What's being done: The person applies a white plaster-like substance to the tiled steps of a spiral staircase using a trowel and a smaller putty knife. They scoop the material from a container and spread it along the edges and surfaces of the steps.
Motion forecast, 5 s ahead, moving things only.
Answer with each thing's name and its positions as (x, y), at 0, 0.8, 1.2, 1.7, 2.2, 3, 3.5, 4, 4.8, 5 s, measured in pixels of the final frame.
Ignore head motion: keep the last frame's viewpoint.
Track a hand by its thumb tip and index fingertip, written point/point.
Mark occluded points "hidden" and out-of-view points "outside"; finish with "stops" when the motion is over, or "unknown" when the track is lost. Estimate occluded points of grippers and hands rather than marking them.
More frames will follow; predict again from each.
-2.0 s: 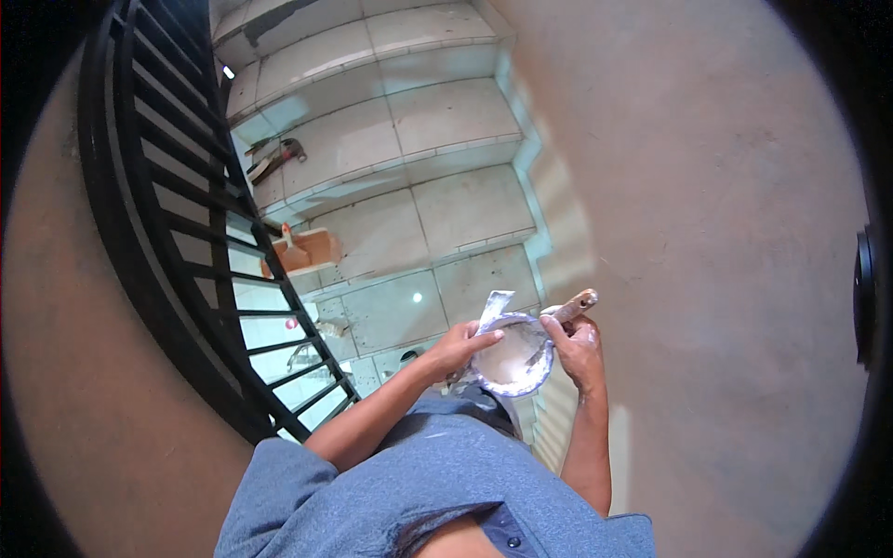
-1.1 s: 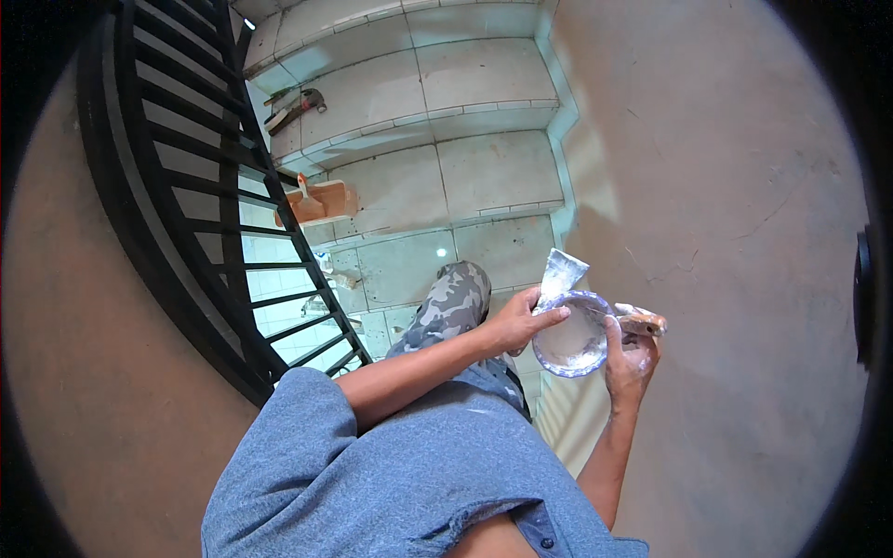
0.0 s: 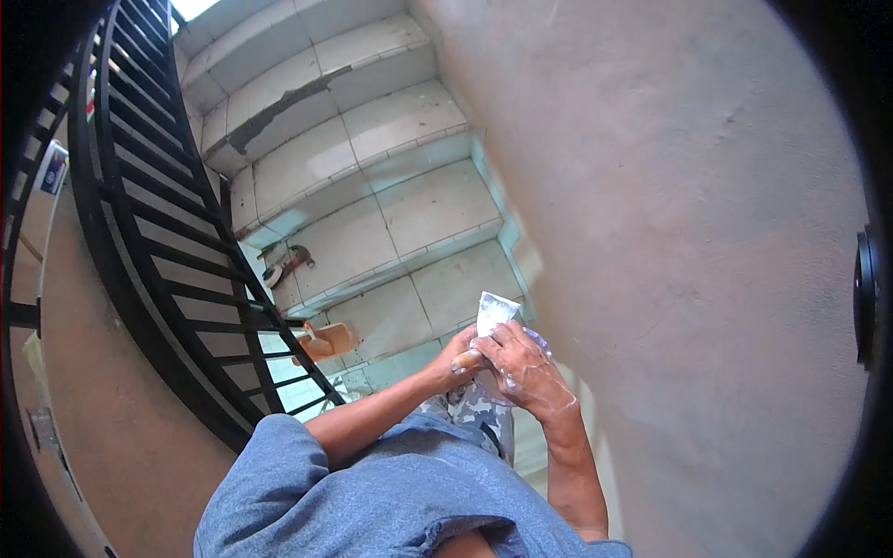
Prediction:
purple-rimmed plaster container: (530, 349) (506, 352) (461, 380) (463, 386) (471, 395) (454, 380) (445, 383) (446, 374) stops
small putty knife: (491, 321) (495, 301) (482, 342) (490, 366) (498, 372) (482, 357) stops
wide scraper with wooden handle: (480, 356) (479, 325) (449, 340) (468, 355) (478, 354) (462, 347) (473, 349) (471, 341) (473, 347) (478, 347)
left hand: (497, 361)/(500, 334) (494, 341)/(495, 326) (466, 363)/(469, 354) (474, 377)/(480, 370) (485, 386)/(489, 379) (464, 373)/(471, 363) (461, 371)/(457, 364) (462, 364)/(462, 356) stops
right hand: (492, 364)/(481, 346) (488, 364)/(511, 334) (535, 444)/(543, 433) (489, 475)/(497, 476) (436, 385)/(447, 402) (426, 361)/(438, 379) (423, 359)/(430, 366) (423, 354)/(431, 359) (427, 352)/(433, 358) (422, 351)/(435, 367)

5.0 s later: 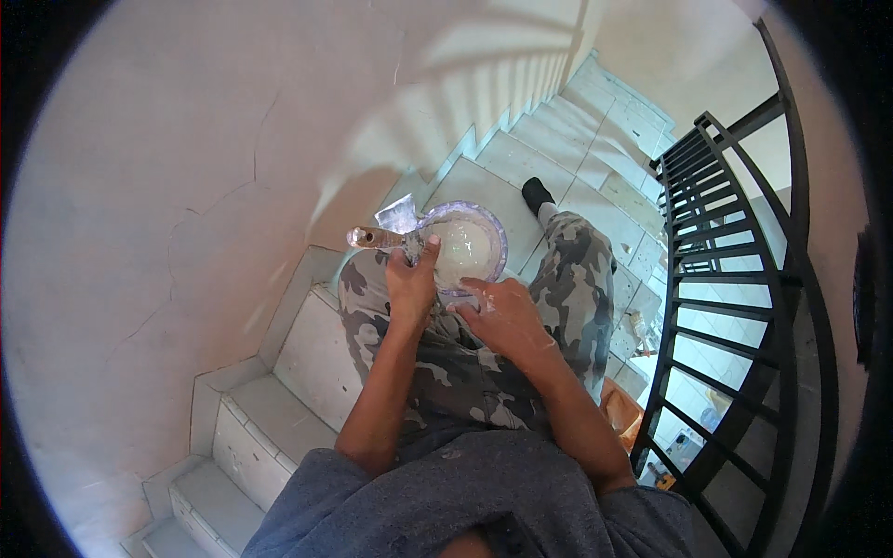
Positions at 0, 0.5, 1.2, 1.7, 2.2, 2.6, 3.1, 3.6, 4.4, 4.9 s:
purple-rimmed plaster container: (463, 247) (456, 261) (458, 254) (469, 277) (464, 268) (455, 255) (432, 202) (414, 204) (443, 227) (436, 234)
small putty knife: (402, 223) (397, 230) (401, 224) (422, 220) (410, 250) (402, 242) (385, 196) (369, 195) (405, 202) (398, 201)
wide scraper with wooden handle: (398, 241) (399, 246) (400, 243) (408, 245) (483, 230) (508, 241) (498, 194) (482, 139) (448, 94) (461, 123)
left hand: (437, 238)/(429, 244) (432, 248)/(421, 251) (434, 244)/(425, 246) (450, 260)/(438, 248) (435, 253)/(433, 253) (420, 245)/(421, 249) (401, 194)/(408, 198) (388, 196)/(393, 203) (419, 206)/(421, 210) (410, 212)/(410, 215)
right hand: (455, 310)/(466, 275) (464, 319)/(480, 270) (481, 276)/(488, 241) (419, 258)/(421, 217) (473, 229)/(490, 206) (514, 224)/(510, 224) (511, 184)/(506, 184) (490, 129)/(485, 136) (443, 84)/(448, 89) (461, 116)/(466, 119)

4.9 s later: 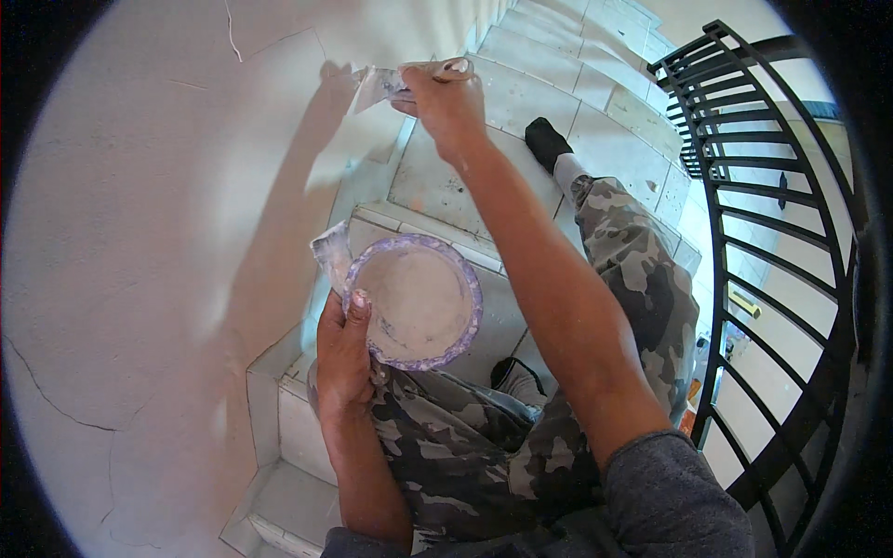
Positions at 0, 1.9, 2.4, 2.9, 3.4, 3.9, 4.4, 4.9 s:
purple-rimmed plaster container: (413, 301) (412, 296) (408, 294) (404, 293) (395, 291) (394, 269) (408, 263) (419, 268)
small putty knife: (336, 265) (338, 271) (332, 269) (326, 267) (319, 270) (316, 263) (330, 259) (350, 251)
wide scraper with wooden handle: (406, 81) (333, 57) (406, 66) (406, 71) (396, 63) (454, 56) (452, 268) (429, 306)
left hand: (360, 290)/(364, 271) (372, 286)/(365, 263) (361, 290)/(361, 269) (350, 287)/(358, 270) (340, 290)/(356, 272) (341, 278)/(353, 254) (358, 263)/(367, 250) (378, 249)/(382, 251)
right hand: (403, 70)/(413, 72) (316, 66)/(337, 68) (395, 51)/(401, 54) (400, 62)/(395, 64) (382, 54)/(385, 65) (462, 31)/(450, 38) (433, 284)/(444, 261) (419, 318)/(416, 294)

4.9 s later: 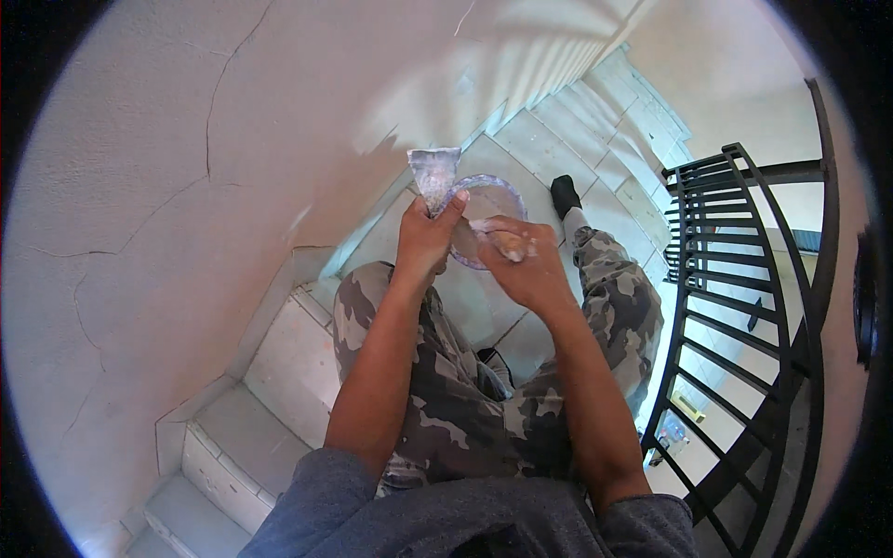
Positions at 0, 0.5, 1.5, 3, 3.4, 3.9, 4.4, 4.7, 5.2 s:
purple-rimmed plaster container: (481, 220) (482, 204) (472, 202) (457, 205) (474, 209) (463, 206) (477, 204) (471, 209) (470, 209)
small putty knife: (435, 188) (424, 183) (413, 182) (405, 184) (406, 185) (407, 187) (412, 188) (416, 188) (421, 189)
wide scraper with wooden handle: (495, 237) (552, 213) (519, 51) (505, 65) (459, 86) (512, 68) (422, 72) (433, 92) (503, 77)
left hand: (464, 191)/(454, 202) (447, 183)/(445, 188) (431, 184)/(435, 193) (425, 187)/(428, 193) (432, 201)/(430, 196) (429, 187)/(431, 199) (444, 195)/(444, 195) (435, 186)/(438, 188) (448, 191)/(443, 196)
right hand: (487, 241)/(487, 228) (569, 210)/(555, 204) (508, 41)/(511, 55) (492, 56)/(491, 55) (444, 86)/(463, 65) (505, 67)/(505, 62) (408, 79)/(428, 45) (421, 103)/(447, 70) (502, 75)/(499, 67)

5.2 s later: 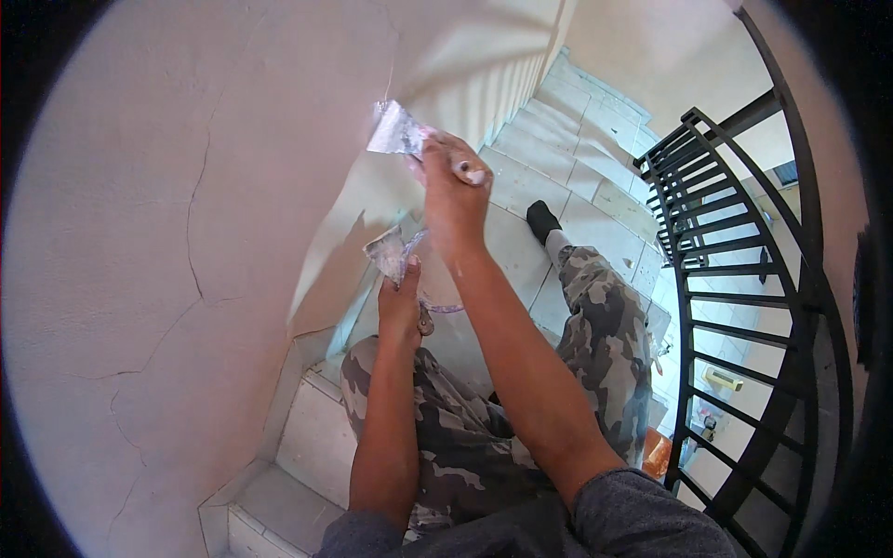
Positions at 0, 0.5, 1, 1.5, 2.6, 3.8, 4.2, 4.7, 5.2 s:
purple-rimmed plaster container: (441, 269) (447, 269) (444, 267) (460, 267) (449, 271) (447, 267) (432, 274) (441, 270) (444, 271)
wide scraper with wooden handle: (427, 145) (435, 132) (418, 128) (390, 166) (418, 140) (496, 158) (431, 151) (448, 130) (437, 106)
right hand: (424, 144)/(422, 136) (443, 127)/(437, 119) (403, 136)/(414, 116) (379, 174)/(387, 143) (408, 152)/(413, 133) (497, 150)/(499, 151) (430, 140)/(429, 143) (452, 121)/(440, 118) (437, 104)/(430, 102)

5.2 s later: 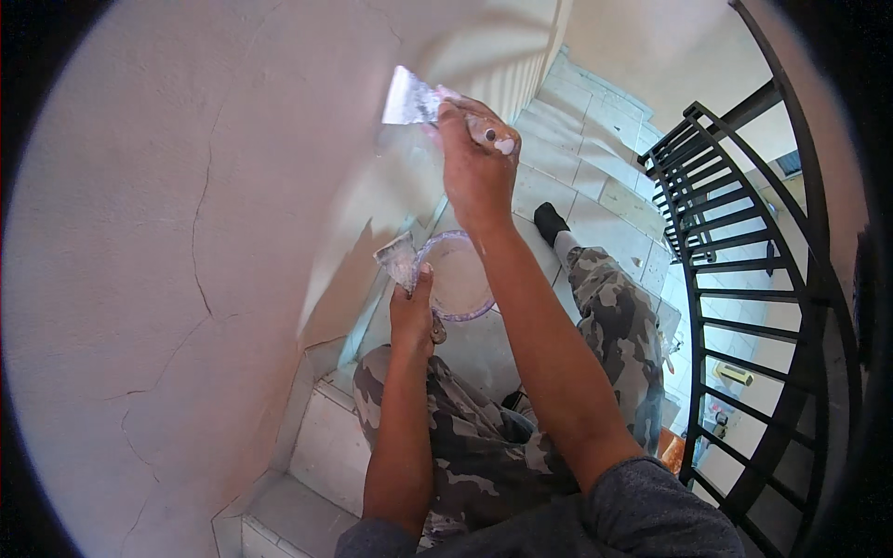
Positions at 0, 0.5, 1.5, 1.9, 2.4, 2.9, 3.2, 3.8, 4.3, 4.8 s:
purple-rimmed plaster container: (458, 276) (458, 274) (459, 274) (446, 287) (427, 288) (452, 280) (456, 283) (456, 295) (438, 302) (434, 305)
small putty knife: (402, 269) (406, 266) (401, 266) (391, 271) (380, 268) (392, 270) (397, 271) (399, 272) (384, 279) (380, 280)
wide scraper with wooden handle: (448, 112) (442, 137) (507, 169) (468, 171) (473, 147) (503, 153) (490, 147) (454, 115) (459, 131) (456, 120)
left hand: (430, 265)/(427, 269) (426, 266)/(425, 265) (420, 269)/(419, 270) (410, 277)/(416, 279) (392, 279)/(406, 274) (416, 271)/(414, 273) (421, 274)/(419, 272) (412, 286)/(413, 283) (403, 289)/(406, 288) (400, 295)/(402, 291)
right hand: (448, 109)/(441, 107) (428, 146)/(430, 134) (500, 163)/(494, 161) (467, 164)/(460, 165) (477, 140)/(465, 135) (506, 151)/(499, 147) (498, 133)/(487, 138) (443, 109)/(441, 110) (468, 113)/(460, 122) (462, 104)/(451, 113)

